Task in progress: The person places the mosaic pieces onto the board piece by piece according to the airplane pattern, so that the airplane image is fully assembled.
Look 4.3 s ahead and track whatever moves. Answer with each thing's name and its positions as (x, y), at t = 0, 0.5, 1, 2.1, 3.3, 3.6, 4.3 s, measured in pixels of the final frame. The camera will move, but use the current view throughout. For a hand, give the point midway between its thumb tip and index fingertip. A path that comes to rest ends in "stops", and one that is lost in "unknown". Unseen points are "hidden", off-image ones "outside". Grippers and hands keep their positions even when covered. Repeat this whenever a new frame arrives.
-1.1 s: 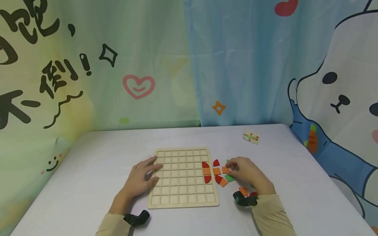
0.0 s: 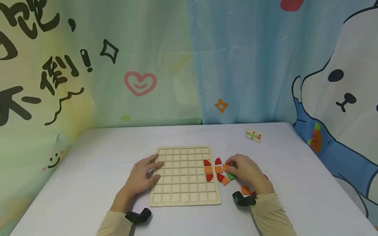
orange square tile: (226, 168) (226, 167) (226, 166) (226, 165) (223, 163) (218, 164) (206, 171)
right hand: (229, 167) (228, 166) (229, 165) (229, 164) (227, 162) (223, 163) (212, 171)

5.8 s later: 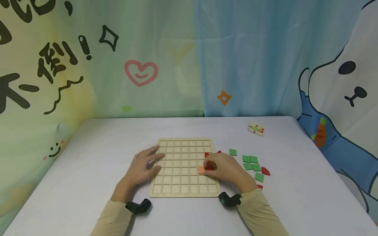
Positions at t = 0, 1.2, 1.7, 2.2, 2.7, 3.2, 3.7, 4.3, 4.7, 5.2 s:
right hand: (209, 169) (214, 162) (232, 161) (226, 162) (211, 167) (208, 169) (208, 169) (217, 162) (223, 161) (226, 161)

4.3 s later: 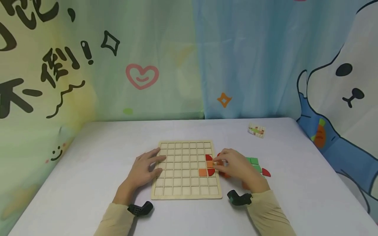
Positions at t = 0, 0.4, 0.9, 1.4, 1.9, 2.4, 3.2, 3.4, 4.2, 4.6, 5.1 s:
orange square tile: (220, 164) (220, 164) (221, 165) (220, 164) (220, 162) (220, 161) (215, 160) (212, 160) (206, 165) stops
right hand: (218, 164) (224, 163) (226, 163) (226, 163) (226, 162) (226, 161) (220, 160) (218, 160) (212, 164) stops

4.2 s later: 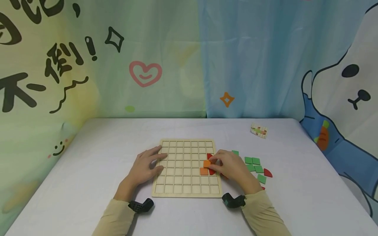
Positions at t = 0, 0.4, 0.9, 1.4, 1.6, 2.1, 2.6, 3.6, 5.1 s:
right hand: (213, 163) (213, 163) (211, 162) (211, 162) (210, 162) (210, 162) (209, 162) (210, 162) (232, 164)

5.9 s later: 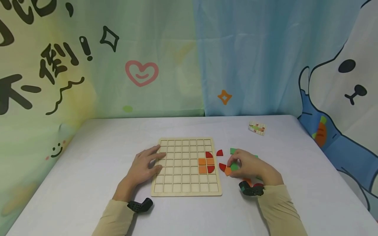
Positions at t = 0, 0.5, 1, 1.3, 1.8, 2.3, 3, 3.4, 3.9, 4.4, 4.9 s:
orange square tile: (228, 171) (230, 170) (231, 162) stops
green square tile: (233, 151) (233, 151) (233, 151) (233, 151) (233, 151) (233, 151) (233, 151) (233, 150) (228, 148) (215, 151) (202, 159)
right hand: (232, 170) (235, 168) (235, 161) (235, 159) (234, 156) (239, 151) (239, 152) (238, 150) (233, 149) (221, 151) (208, 158)

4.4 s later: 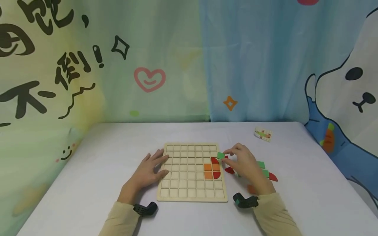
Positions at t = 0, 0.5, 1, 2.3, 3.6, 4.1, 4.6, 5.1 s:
green square tile: (221, 156) (208, 164) (204, 167) (200, 168) stops
right hand: (226, 156) (214, 164) (210, 166) (205, 165) (206, 165) (214, 155) (238, 152) (262, 158)

